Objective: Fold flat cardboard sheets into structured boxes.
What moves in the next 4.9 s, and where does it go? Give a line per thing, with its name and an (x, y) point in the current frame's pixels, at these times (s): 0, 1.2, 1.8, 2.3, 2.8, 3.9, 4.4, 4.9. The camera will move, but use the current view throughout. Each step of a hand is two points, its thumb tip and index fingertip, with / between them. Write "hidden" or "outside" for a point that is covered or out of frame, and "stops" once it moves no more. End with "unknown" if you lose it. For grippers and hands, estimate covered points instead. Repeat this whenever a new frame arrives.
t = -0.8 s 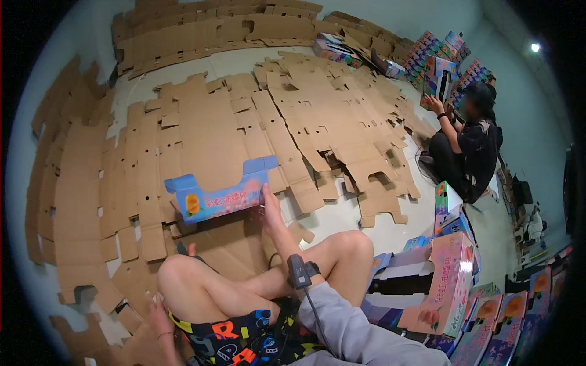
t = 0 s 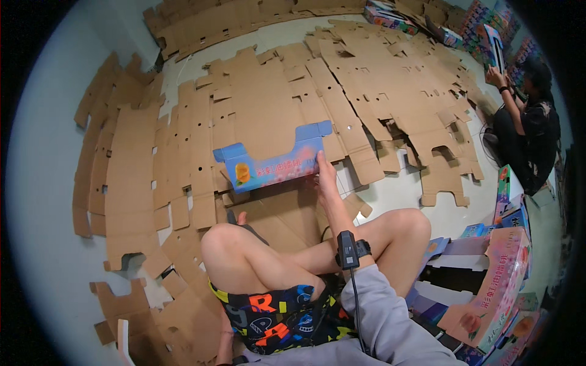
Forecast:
blue printed cardboard box blank: (275, 161) (275, 159) (272, 160) (271, 144) (272, 146) (271, 147) (274, 145) (276, 149)
left hand: (223, 302)/(233, 295) (215, 284)/(218, 280) (246, 191)/(241, 161) (257, 171)/(243, 148) (296, 188)/(293, 164) (302, 199)/(298, 176) (305, 197)/(299, 172) (281, 181)/(268, 148)
right hand: (320, 151)/(310, 159) (322, 151)/(311, 158) (313, 154)/(307, 164) (312, 151)/(312, 156) (312, 149)/(311, 155) (303, 172)/(306, 150) (300, 164)/(298, 136) (298, 167)/(293, 138)

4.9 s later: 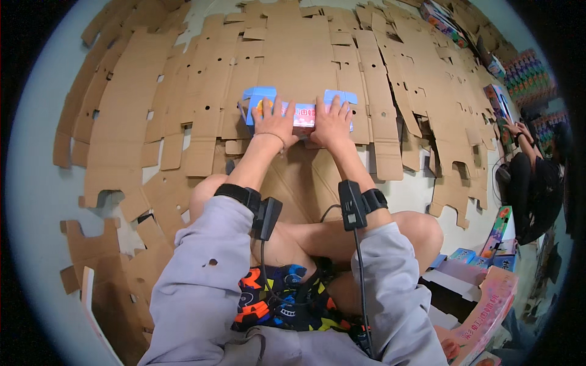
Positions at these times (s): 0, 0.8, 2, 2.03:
blue printed cardboard box blank: (299, 106) (301, 117) stops
right hand: (317, 131)/(322, 100) (320, 147)/(323, 114) stops

